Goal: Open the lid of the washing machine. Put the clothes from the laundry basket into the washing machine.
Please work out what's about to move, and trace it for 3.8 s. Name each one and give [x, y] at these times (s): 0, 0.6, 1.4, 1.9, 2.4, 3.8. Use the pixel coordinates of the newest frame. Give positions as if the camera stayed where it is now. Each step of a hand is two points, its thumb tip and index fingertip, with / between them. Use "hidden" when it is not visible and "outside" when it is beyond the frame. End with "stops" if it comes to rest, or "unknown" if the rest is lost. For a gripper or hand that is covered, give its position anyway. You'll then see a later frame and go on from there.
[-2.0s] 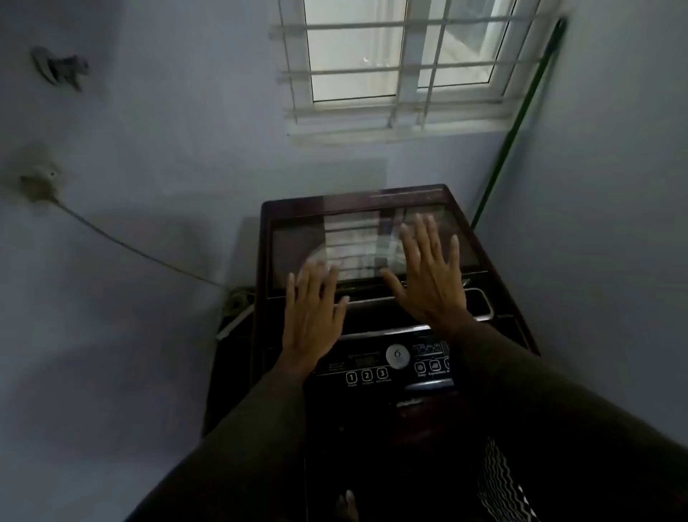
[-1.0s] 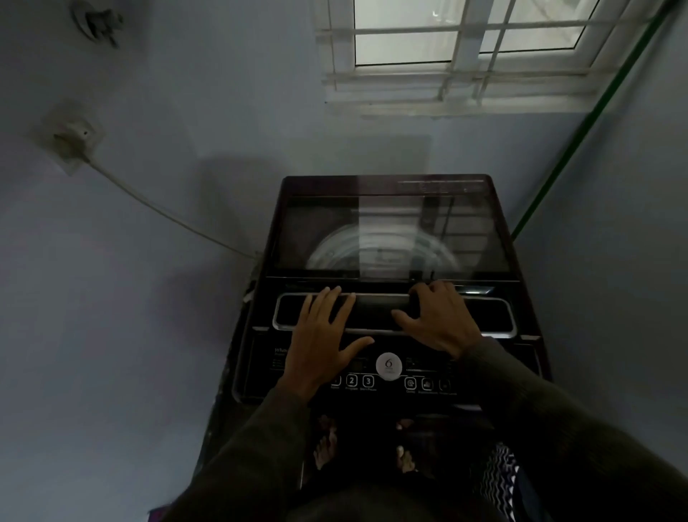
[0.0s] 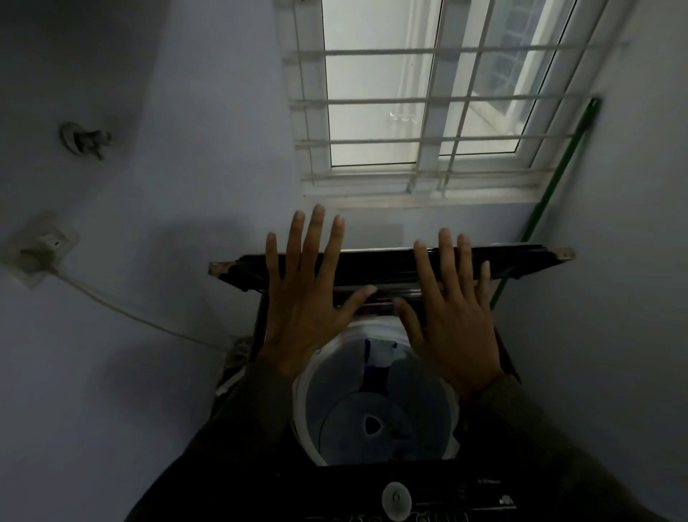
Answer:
washing machine lid: [389, 273] [373, 224] [367, 210] [362, 219] stops
left hand: [372, 285]/[334, 220] [364, 198]/[334, 153] [362, 174]/[334, 136] [351, 215]/[333, 181] [376, 339]/[370, 306] outside
right hand: [400, 299]/[426, 245] [380, 199]/[402, 151] [360, 177]/[384, 137] [360, 207]/[385, 165] [381, 331]/[409, 293] outside

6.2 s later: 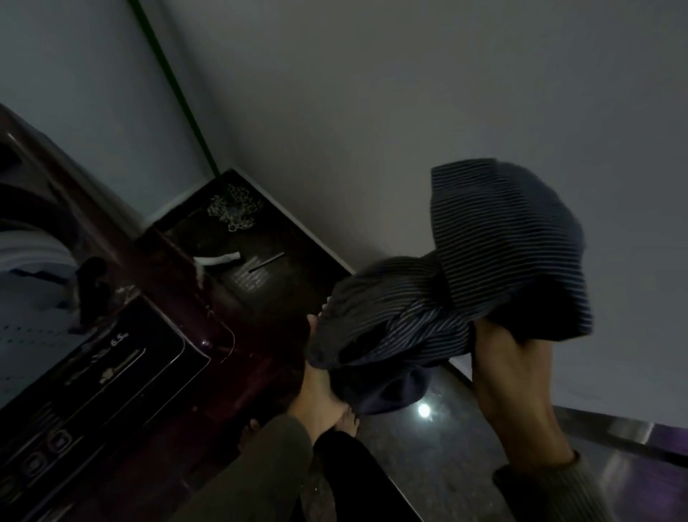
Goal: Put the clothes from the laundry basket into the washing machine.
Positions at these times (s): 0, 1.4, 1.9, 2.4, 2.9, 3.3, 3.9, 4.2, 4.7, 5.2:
dark pinstriped shirt: [462, 278] hidden hidden outside outside [13, 314] [26, 341] hidden hidden hidden

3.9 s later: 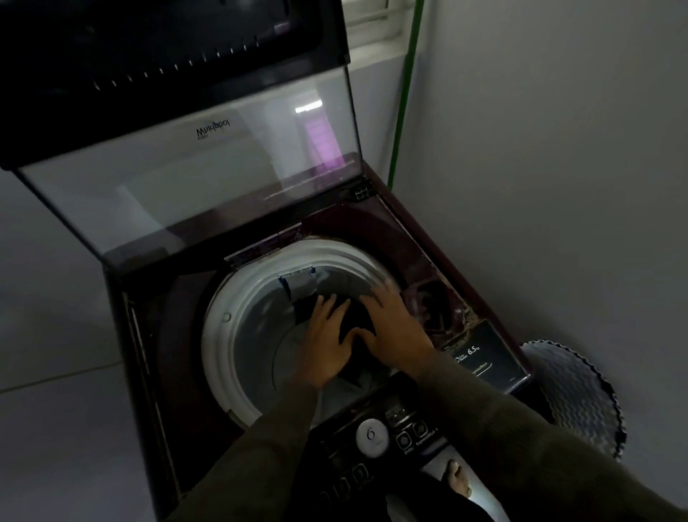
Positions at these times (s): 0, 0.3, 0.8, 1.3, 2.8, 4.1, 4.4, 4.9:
dark navy garment: hidden [527, 396] [527, 396] [527, 396] [606, 393] outside outside outside
left hand: [354, 326]/[346, 296] [418, 326]/[405, 288] [615, 421]/[611, 376] [567, 436]/[558, 412] [588, 439]/[592, 381] outside outside [600, 276]/[609, 259]
right hand: [358, 326]/[365, 292] [435, 341]/[453, 298] [592, 443]/[599, 411] [585, 453]/[597, 427] [634, 434]/[616, 404] outside outside outside

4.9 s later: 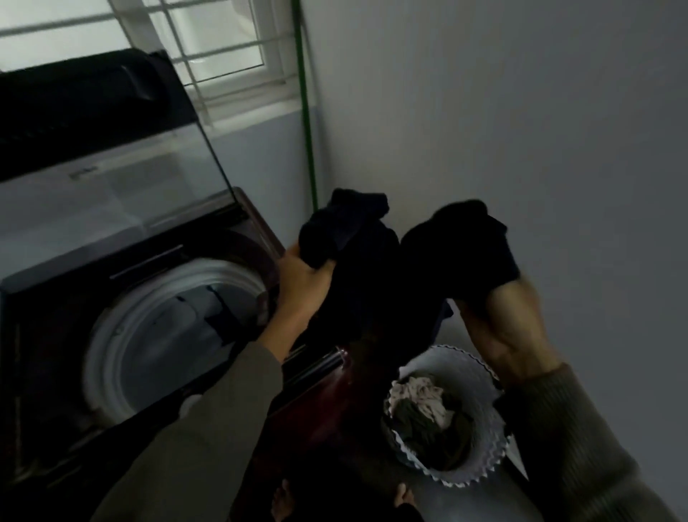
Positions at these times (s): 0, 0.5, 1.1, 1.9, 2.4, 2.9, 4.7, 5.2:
dark navy garment: [392, 269] [160, 226] [59, 251] [137, 310] [199, 358] [210, 348] hidden hidden
left hand: [337, 256]/[333, 242] [168, 215]/[183, 190] [20, 209]/[52, 211] [124, 299]/[114, 292] [176, 367]/[180, 345] [191, 385]/[200, 360] [442, 392]/[431, 378] [419, 423]/[417, 400]
right hand: [469, 254]/[459, 237] [194, 268]/[159, 194] [65, 254]/[71, 208] [149, 333]/[170, 279] [219, 357]/[219, 337] [215, 361]/[224, 356] [445, 406]/[463, 387] [413, 442]/[426, 420]

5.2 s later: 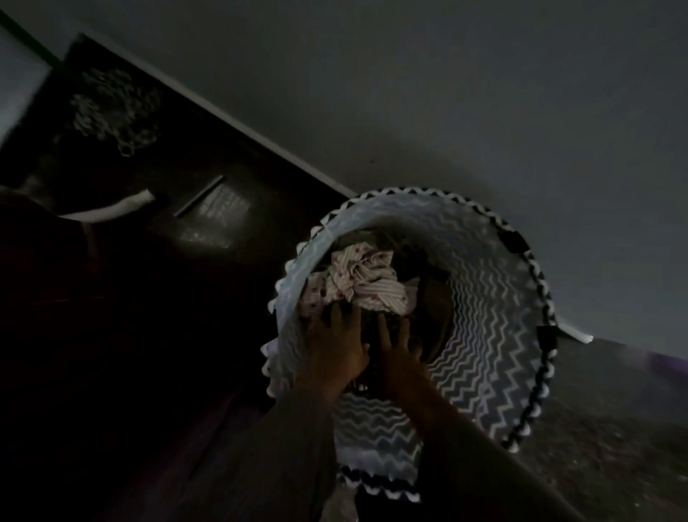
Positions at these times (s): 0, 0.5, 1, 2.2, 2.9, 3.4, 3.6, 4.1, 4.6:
olive green garment: [371, 350] [373, 345] [436, 381] hidden outside outside outside outside outside
left hand: [367, 342]/[354, 299] [358, 327]/[355, 304] [455, 351]/[442, 315] unknown
right hand: [367, 366]/[380, 317] [381, 357]/[389, 323] [469, 418]/[457, 378] unknown

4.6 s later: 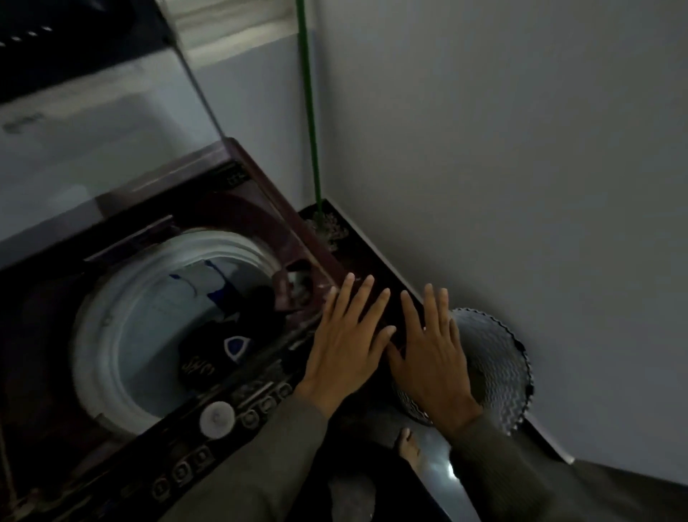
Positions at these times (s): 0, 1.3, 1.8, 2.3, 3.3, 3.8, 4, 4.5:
pink striped garment: hidden [433, 362] [445, 356] [461, 349] [525, 316] [328, 268] [123, 285] [124, 318]
left hand: [390, 324]/[385, 288] [434, 355]/[411, 343] unknown
right hand: [389, 333]/[409, 292] [427, 376]/[445, 351] unknown

